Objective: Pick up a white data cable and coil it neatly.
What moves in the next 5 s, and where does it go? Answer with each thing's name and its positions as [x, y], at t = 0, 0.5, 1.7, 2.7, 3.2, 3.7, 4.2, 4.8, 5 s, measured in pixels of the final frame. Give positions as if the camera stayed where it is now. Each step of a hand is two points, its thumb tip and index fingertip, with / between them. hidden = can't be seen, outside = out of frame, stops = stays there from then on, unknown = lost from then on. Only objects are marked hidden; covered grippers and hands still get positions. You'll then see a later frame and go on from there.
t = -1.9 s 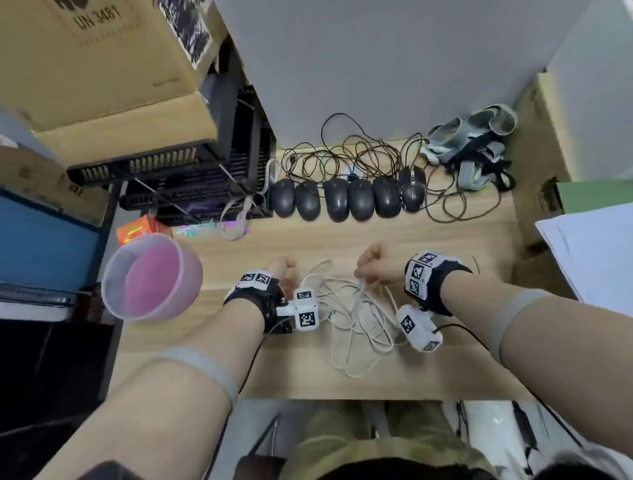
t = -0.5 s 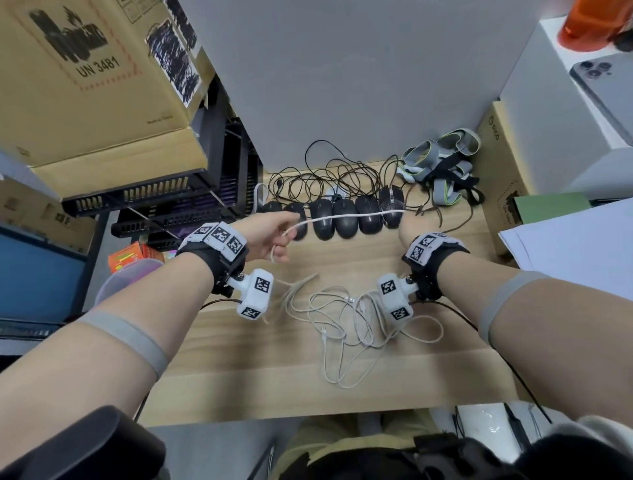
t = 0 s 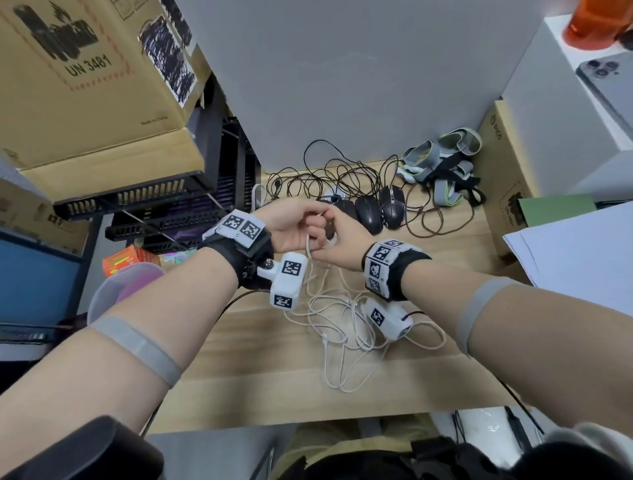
white data cable: [316, 259] [338, 215] [361, 207] [325, 221] [349, 263] [338, 229] [346, 226] [332, 257] [339, 257]
left hand: [328, 207]/[328, 215] [327, 181]/[337, 219] [339, 202]/[327, 216] [305, 212]/[308, 213] [346, 250]/[343, 262] [349, 225]/[334, 241] [360, 227]/[347, 245] [311, 184]/[323, 209] [340, 204]/[336, 229]
right hand: [311, 253]/[311, 214] [329, 186]/[331, 199] [410, 198]/[410, 217] [338, 218]/[346, 242] [338, 240]/[339, 257] [344, 228]/[334, 236] [353, 241]/[340, 247] [342, 273]/[352, 294] [337, 273]/[355, 283]

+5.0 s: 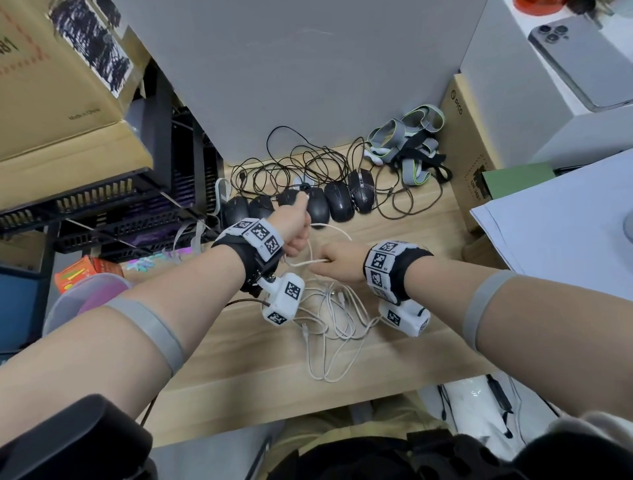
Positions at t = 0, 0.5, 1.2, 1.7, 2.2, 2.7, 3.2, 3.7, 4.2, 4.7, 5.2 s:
white data cable: [310, 247] [320, 229] [316, 221] [312, 204] [326, 210] [303, 244] [320, 213] [323, 224] [321, 218] [313, 209] [296, 205]
left hand: [305, 192]/[303, 219] [310, 221]/[311, 236] [321, 223]/[313, 245] [306, 206]/[311, 228] [334, 227]/[327, 238] [300, 175]/[299, 203] [335, 214]/[316, 240] [334, 210]/[319, 255] [339, 215]/[325, 240] [328, 208]/[316, 231] [303, 196]/[306, 227]
right hand: [310, 264]/[329, 273] [314, 234]/[339, 235] [328, 217]/[331, 225] [338, 231]/[335, 245] [312, 245]/[310, 262] [324, 283]/[332, 292] [317, 248]/[341, 259] [311, 252]/[336, 252] [325, 239]/[336, 247] [348, 219]/[345, 229] [317, 249]/[313, 247]

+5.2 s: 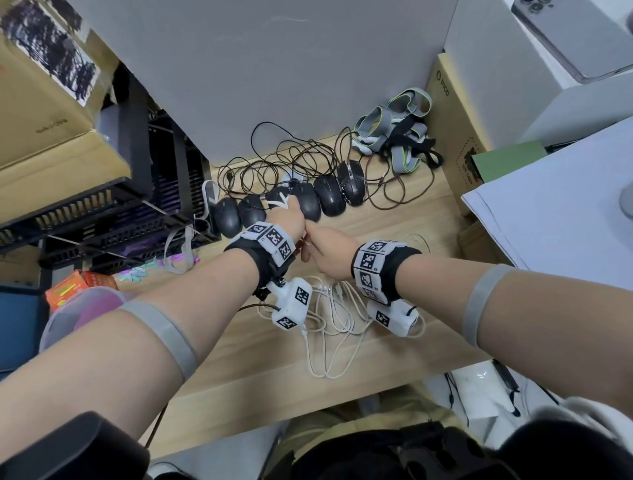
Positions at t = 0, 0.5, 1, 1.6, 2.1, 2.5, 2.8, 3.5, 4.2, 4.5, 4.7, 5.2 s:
white data cable: [283, 204] [282, 202] [304, 220] [307, 218] [304, 207] [308, 207] [304, 199] [301, 207] [316, 226] [308, 227] [307, 228] [301, 199]
left hand: [290, 193]/[296, 224] [289, 192]/[297, 218] [324, 207]/[312, 248] [332, 235]/[309, 246] [324, 214]/[305, 228] [330, 200]/[319, 236] [317, 192]/[315, 218] [301, 190]/[302, 217] [342, 249]/[301, 252] [332, 249]/[300, 250] [330, 251]/[301, 260] [319, 200]/[301, 224]
right hand: [308, 247]/[303, 245] [302, 258]/[301, 257] [308, 247]/[332, 244] [333, 237]/[338, 238] [351, 209]/[351, 226] [316, 256]/[315, 256] [308, 269]/[314, 264] [325, 274]/[338, 283] [332, 236]/[354, 249] [339, 225]/[341, 231] [329, 226]/[330, 229] [336, 233]/[331, 244]

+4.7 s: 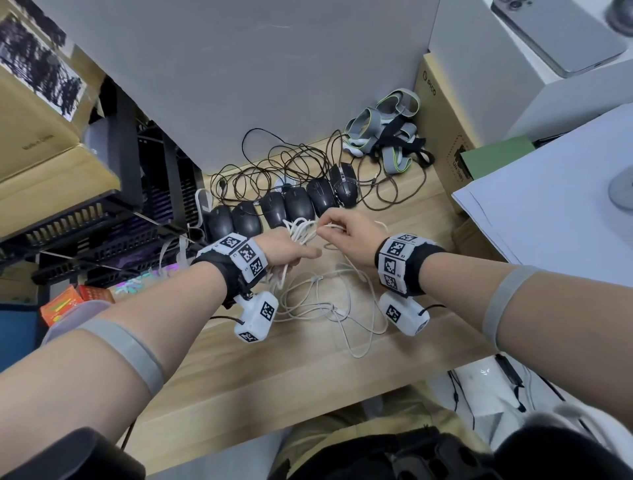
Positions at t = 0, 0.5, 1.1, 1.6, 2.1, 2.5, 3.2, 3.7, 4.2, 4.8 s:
white data cable: [300, 233] [292, 203] [293, 216] [275, 206] [292, 217] [310, 224] [276, 208] [277, 207] [295, 212] [284, 206]
left hand: [324, 254]/[295, 265] [311, 204]/[293, 229] [297, 191]/[305, 223] [284, 185]/[281, 217] [335, 229]/[296, 233] [342, 255]/[316, 250] [290, 198]/[283, 225] [303, 198]/[292, 214] [318, 188]/[296, 223] [316, 210]/[290, 222]
right hand: [322, 229]/[323, 233] [329, 236]/[325, 247] [308, 279]/[309, 258] [353, 272]/[349, 269] [337, 249]/[345, 251] [322, 221]/[336, 228] [377, 194]/[379, 218] [354, 270]/[360, 277] [321, 216]/[332, 198] [377, 211]/[372, 219]

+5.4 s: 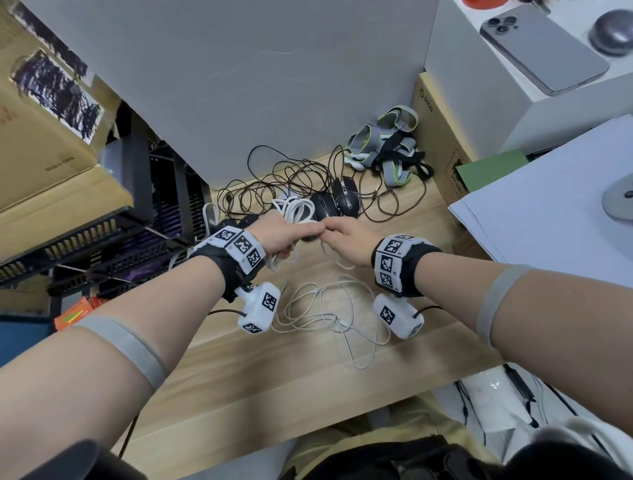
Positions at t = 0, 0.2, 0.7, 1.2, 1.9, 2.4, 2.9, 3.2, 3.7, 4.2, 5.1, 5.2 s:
white data cable: [294, 212] [287, 215] [291, 215] [301, 224] [305, 228] [294, 210] [296, 209] [282, 212] [306, 224] [324, 227] [333, 248] [329, 248]
left hand: [326, 222]/[306, 236] [322, 211]/[309, 234] [317, 207]/[296, 230] [336, 222]/[313, 248] [332, 239]/[307, 253] [314, 200]/[310, 229] [313, 206]/[308, 224] [290, 193]/[290, 214] [346, 231]/[315, 250] [330, 257]/[332, 256] [332, 252]/[315, 262] [328, 252]/[311, 263]
right hand: [317, 230]/[311, 237] [313, 227]/[315, 241] [318, 224]/[326, 230] [318, 224]/[317, 233] [332, 219]/[328, 225] [341, 230]/[334, 240] [310, 231]/[317, 245] [314, 261]/[314, 275] [325, 240]/[324, 223] [315, 244]/[315, 216] [411, 255]/[402, 251] [411, 259]/[403, 255]

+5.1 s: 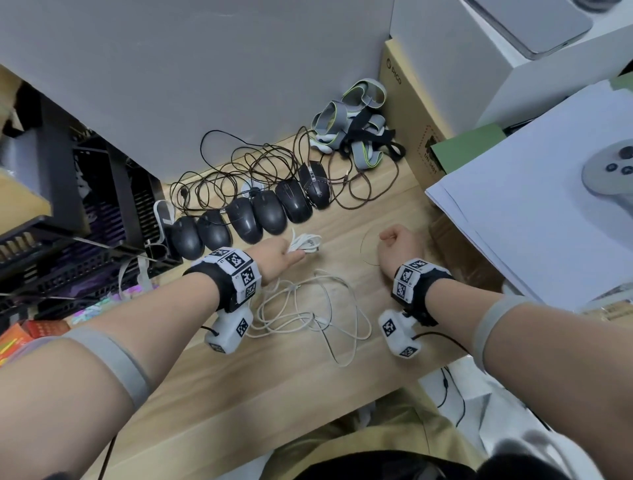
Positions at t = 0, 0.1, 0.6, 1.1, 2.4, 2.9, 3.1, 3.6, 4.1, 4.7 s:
white data cable: [304, 243] [300, 243] [303, 240] [312, 247] [297, 223] [304, 221] [321, 234] [318, 249] [310, 229] [317, 224]
thin cable tie: [363, 243] [363, 243] [353, 239] [285, 191] [312, 255] [339, 245] hidden hidden hidden hidden
left hand: [303, 248]/[285, 260] [299, 248]/[281, 261] [304, 245]/[288, 258] [310, 255]/[293, 258] [299, 230]/[285, 237] [308, 225]/[299, 241] [326, 244]/[316, 255] [324, 261]/[313, 251] [303, 248]/[294, 241] [315, 258]/[318, 254]
right hand: [388, 244]/[378, 239] [387, 247]/[379, 243] [382, 254]/[379, 257] [319, 209]/[320, 210] [319, 245]/[321, 249] [341, 240]/[334, 236] [342, 236]/[335, 222] [323, 231]/[306, 218] [312, 243]/[309, 248] [315, 240]/[323, 228]

